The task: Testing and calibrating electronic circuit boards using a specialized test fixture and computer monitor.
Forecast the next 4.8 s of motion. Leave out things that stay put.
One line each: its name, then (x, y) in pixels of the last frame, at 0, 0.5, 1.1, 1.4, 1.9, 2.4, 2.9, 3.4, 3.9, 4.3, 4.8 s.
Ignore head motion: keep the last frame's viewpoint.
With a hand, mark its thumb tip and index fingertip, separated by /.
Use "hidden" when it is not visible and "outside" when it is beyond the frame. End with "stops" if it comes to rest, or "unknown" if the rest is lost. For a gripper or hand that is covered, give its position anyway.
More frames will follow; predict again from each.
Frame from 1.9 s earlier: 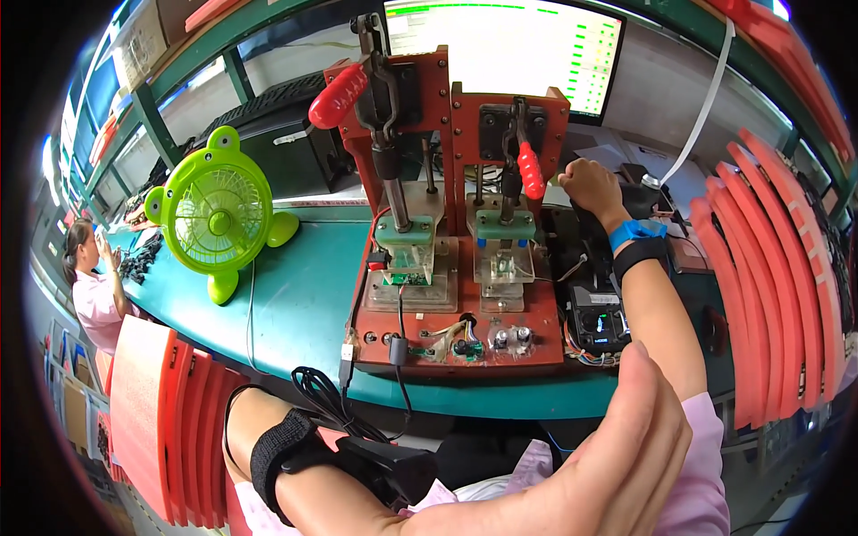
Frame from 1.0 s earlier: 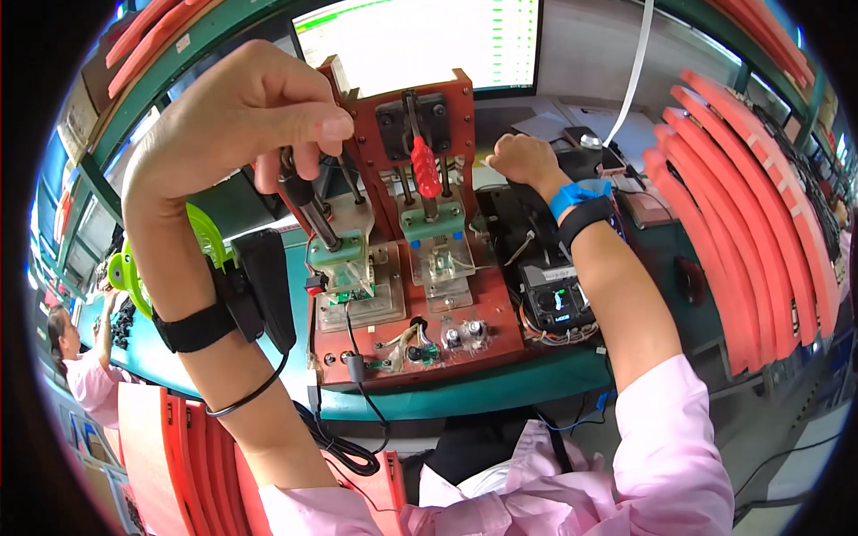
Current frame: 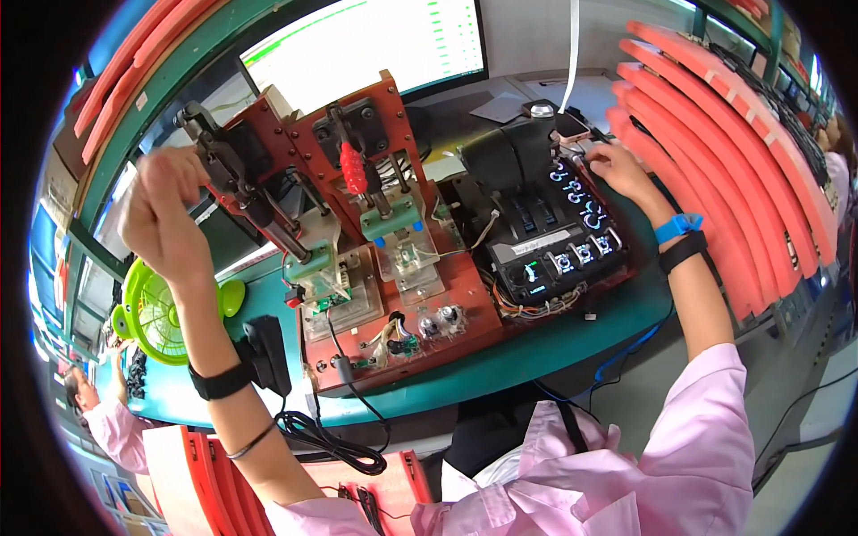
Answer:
left hand: (154, 156)/(186, 182) (124, 176)/(170, 194) (248, 79)/(247, 139) (249, 83)/(248, 139) (246, 77)/(248, 134) (239, 77)/(241, 134) (229, 74)/(235, 130) (119, 106)/(154, 138) (151, 142)/(188, 194) (254, 92)/(237, 162) (253, 93)/(234, 157)
right hand: (592, 167)/(586, 159) (562, 170)/(554, 158) (557, 172)/(550, 165) (551, 160)/(549, 154) (555, 169)/(550, 164) (553, 177)/(549, 172) (552, 171)/(548, 167) (552, 166)/(550, 166) (556, 166)/(550, 163) (551, 166)/(551, 164) (551, 178)/(548, 174)

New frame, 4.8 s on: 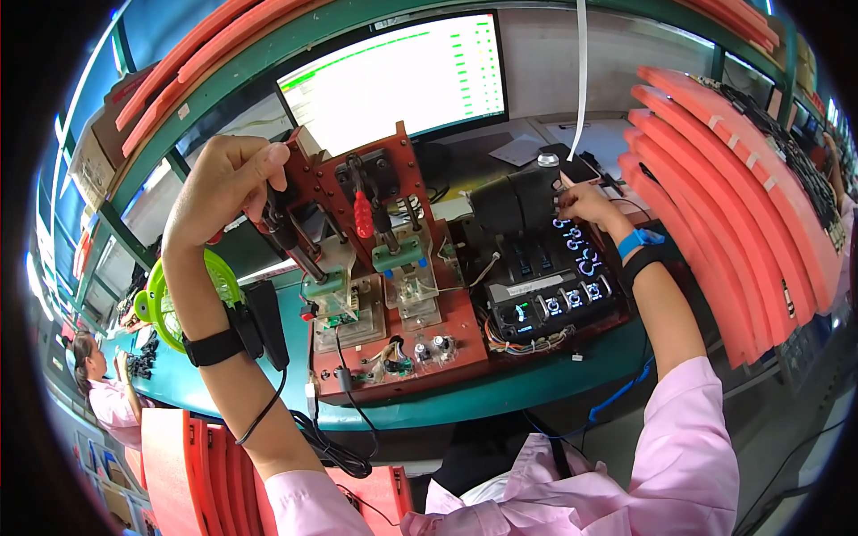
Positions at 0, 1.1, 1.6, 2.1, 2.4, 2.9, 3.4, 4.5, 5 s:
black throttle handle: (512, 202) (496, 198) (493, 200) (514, 214) (512, 194) (506, 206) (494, 206) stops
left hand: (286, 143)/(269, 190) (298, 183)/(285, 193) (297, 174)/(284, 186) (296, 177)/(280, 190) (300, 171)/(286, 186) (288, 169)/(273, 187) (282, 157)/(271, 180) (181, 190)/(216, 226) (186, 179)/(219, 225)
right hand: (558, 221)/(556, 217) (453, 182)/(473, 175) (445, 194)/(475, 191) (502, 233)/(476, 177) (504, 199)/(499, 155) (513, 244)/(519, 181) (452, 197)/(469, 188) stops

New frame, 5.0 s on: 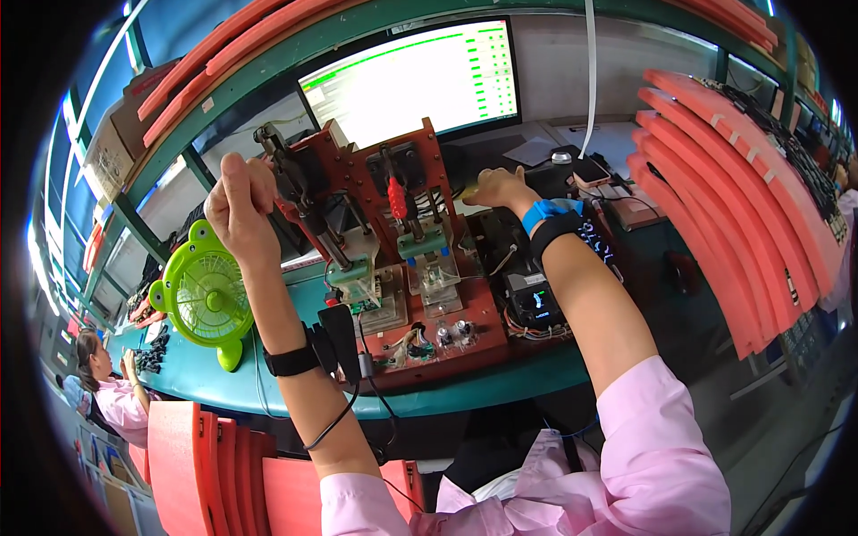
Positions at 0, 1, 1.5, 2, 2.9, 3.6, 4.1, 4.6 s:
black throttle handle: (507, 201) (526, 197) stops
left hand: (226, 156)/(254, 204) (283, 119)/(290, 164) (269, 122)/(287, 169) (226, 154)/(258, 197) (224, 159)/(258, 199) (230, 159)/(263, 201) unknown
right hand: (466, 194)/(484, 180) (664, 205)/(662, 198) (685, 250)/(687, 238) (677, 265)/(680, 250) stops

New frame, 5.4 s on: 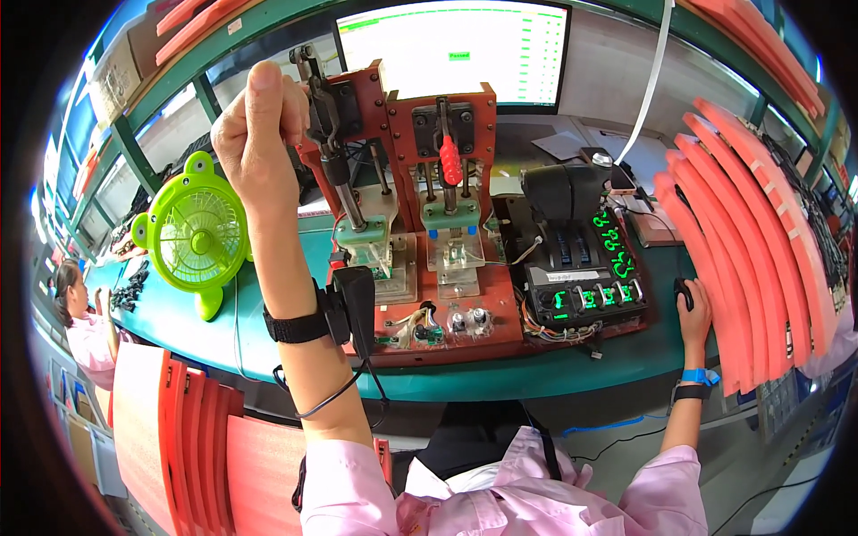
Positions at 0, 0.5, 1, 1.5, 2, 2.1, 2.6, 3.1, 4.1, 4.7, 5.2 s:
green circuit board with black USB cable: (375, 271) (375, 271) (375, 271) (375, 271) (375, 271) (375, 271) (365, 271) (351, 262) (339, 274) (171, 511) outside

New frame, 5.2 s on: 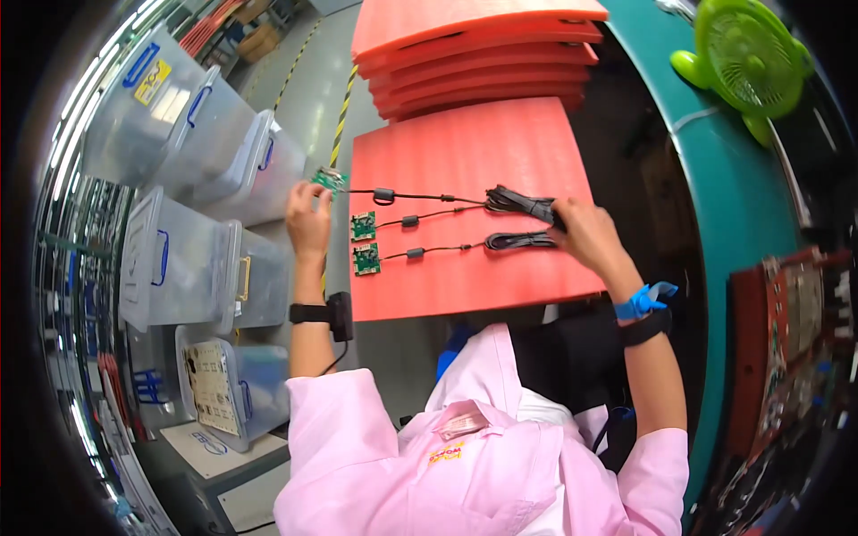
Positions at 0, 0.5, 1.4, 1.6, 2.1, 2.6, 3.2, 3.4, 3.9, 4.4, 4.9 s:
green circuit board with black USB cable: (328, 181) (368, 191) (368, 200) stops
green circuit board with black USB cable: hidden hidden hidden hidden hidden hidden hidden (815, 435) (757, 339) (775, 288) (779, 284)
left hand: (326, 190)/(319, 188) (378, 209)/(363, 208) (564, 216)/(543, 223) (634, 252)/(608, 253) (688, 462)/(691, 450) (694, 447)/(696, 437) (728, 505)/(760, 452) (780, 334)/(814, 273) (779, 365)/(796, 332) (764, 269)/(785, 264) (763, 269)/(778, 265)
right hand: (551, 235)/(556, 218) (536, 186)/(533, 172) (578, 275)/(586, 270) (614, 332)/(625, 329) unknown

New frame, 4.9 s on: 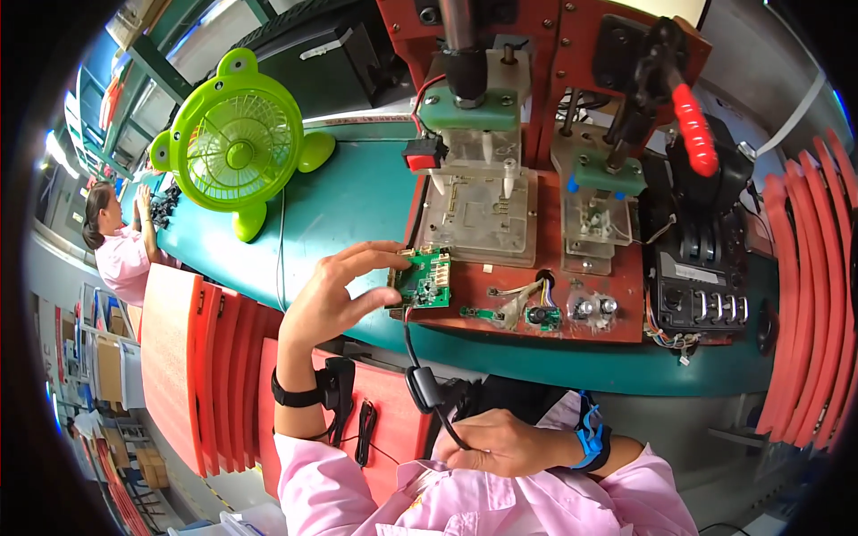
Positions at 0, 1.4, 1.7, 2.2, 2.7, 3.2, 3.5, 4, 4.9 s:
green circuit board with black USB cable: (422, 279) (479, 199) (483, 196) (463, 198) (461, 195) (479, 188) (482, 203) (475, 203) (473, 206)
left hand: (401, 298)/(405, 267) (443, 210)/(462, 193) (437, 217)/(455, 197) unknown
right hand: (449, 467)/(455, 453) (455, 437)/(426, 391) (455, 423)/(426, 390) (454, 421)/(440, 407) (450, 432)/(446, 421) (453, 406)/(437, 409) (455, 409)/(434, 396) (444, 401)/(425, 382) (453, 428)/(445, 418)

